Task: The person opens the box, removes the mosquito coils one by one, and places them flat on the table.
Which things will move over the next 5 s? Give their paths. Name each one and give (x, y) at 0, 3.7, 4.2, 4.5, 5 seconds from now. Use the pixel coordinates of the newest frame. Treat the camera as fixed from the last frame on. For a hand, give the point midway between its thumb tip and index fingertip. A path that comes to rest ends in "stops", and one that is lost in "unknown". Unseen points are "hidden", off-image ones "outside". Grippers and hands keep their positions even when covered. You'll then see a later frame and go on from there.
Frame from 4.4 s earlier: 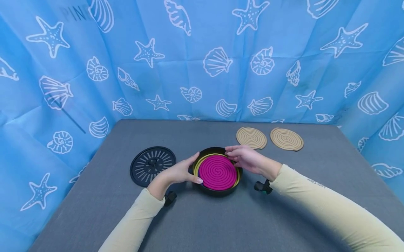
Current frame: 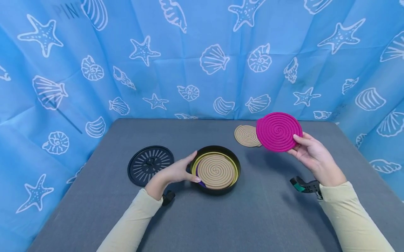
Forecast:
magenta mosquito coil: (279, 132) (322, 139) stops

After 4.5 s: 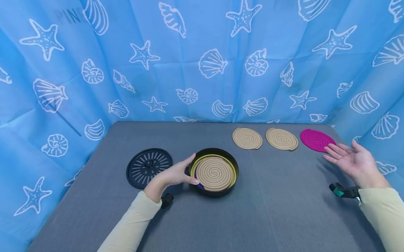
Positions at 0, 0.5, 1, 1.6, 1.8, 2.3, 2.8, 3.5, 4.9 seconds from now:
right hand: (350, 143) (334, 137) (312, 139) (283, 148) (273, 150) (249, 154) (232, 154) (223, 151) (224, 147)

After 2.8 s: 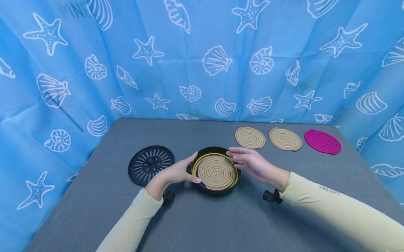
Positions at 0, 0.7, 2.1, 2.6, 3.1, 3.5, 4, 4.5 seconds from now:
beige mosquito coil: (216, 172) (216, 172) (216, 172) (217, 173) (218, 172) (219, 165) (237, 158) (261, 153)
right hand: (235, 153) (226, 150) (227, 147) (221, 156) (225, 159) (231, 152) (252, 150) (278, 149)

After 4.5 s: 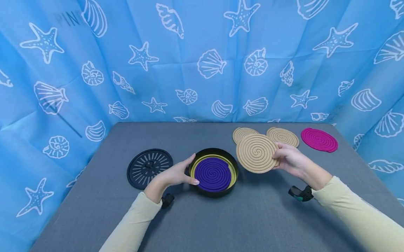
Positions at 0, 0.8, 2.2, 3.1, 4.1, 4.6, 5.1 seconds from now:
beige mosquito coil: (258, 153) (261, 170) (246, 179) stops
right hand: (274, 149) (277, 166) (277, 171) (280, 172) (257, 154) (235, 148) (223, 150)

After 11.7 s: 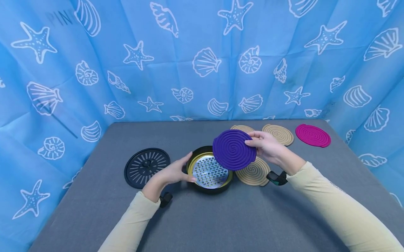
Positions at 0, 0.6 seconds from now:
purple mosquito coil: (234, 150) (258, 149)
right hand: (248, 141) (274, 140)

